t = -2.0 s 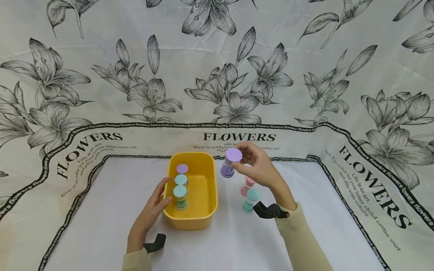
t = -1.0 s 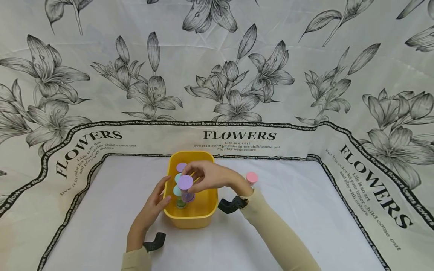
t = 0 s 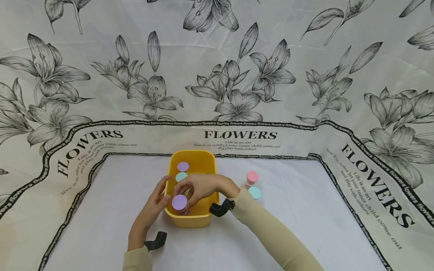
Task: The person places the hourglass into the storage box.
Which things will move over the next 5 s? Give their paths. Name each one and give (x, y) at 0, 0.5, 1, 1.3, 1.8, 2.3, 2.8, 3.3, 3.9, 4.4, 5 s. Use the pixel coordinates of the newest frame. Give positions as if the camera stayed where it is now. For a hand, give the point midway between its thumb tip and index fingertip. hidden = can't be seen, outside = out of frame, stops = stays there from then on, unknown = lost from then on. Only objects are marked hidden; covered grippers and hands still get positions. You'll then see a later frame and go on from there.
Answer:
right hand: (188, 203) (189, 207) (190, 206) (191, 202) (209, 181) (253, 172) (272, 182) (268, 187) (266, 189) (260, 192) (255, 190)

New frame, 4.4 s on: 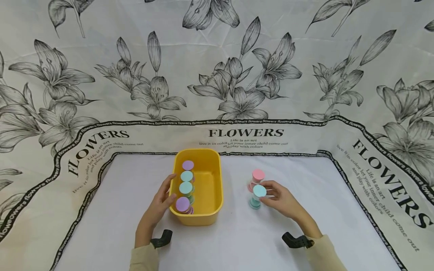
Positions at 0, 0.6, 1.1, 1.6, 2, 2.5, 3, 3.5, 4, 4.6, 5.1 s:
teal hourglass: (257, 196) (254, 195) (248, 177) (223, 156) (207, 156) (202, 159) (200, 166) (199, 171) stops
right hand: (265, 191) (260, 189) (253, 172) (228, 151) (211, 150) (206, 154) (206, 163) (206, 168) (204, 170) (204, 171) (214, 153)

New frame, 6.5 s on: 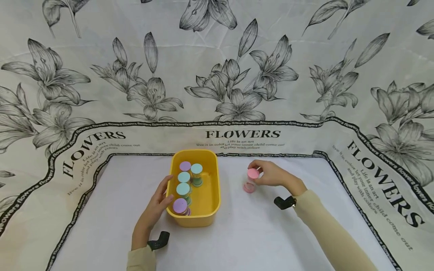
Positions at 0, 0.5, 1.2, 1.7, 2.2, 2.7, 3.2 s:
pink hourglass: (251, 180) (234, 156) (207, 147) (196, 157) (197, 170) (198, 183) (199, 187)
right hand: (257, 175) (241, 153) (212, 143) (199, 154) (201, 168) (203, 182) (202, 185)

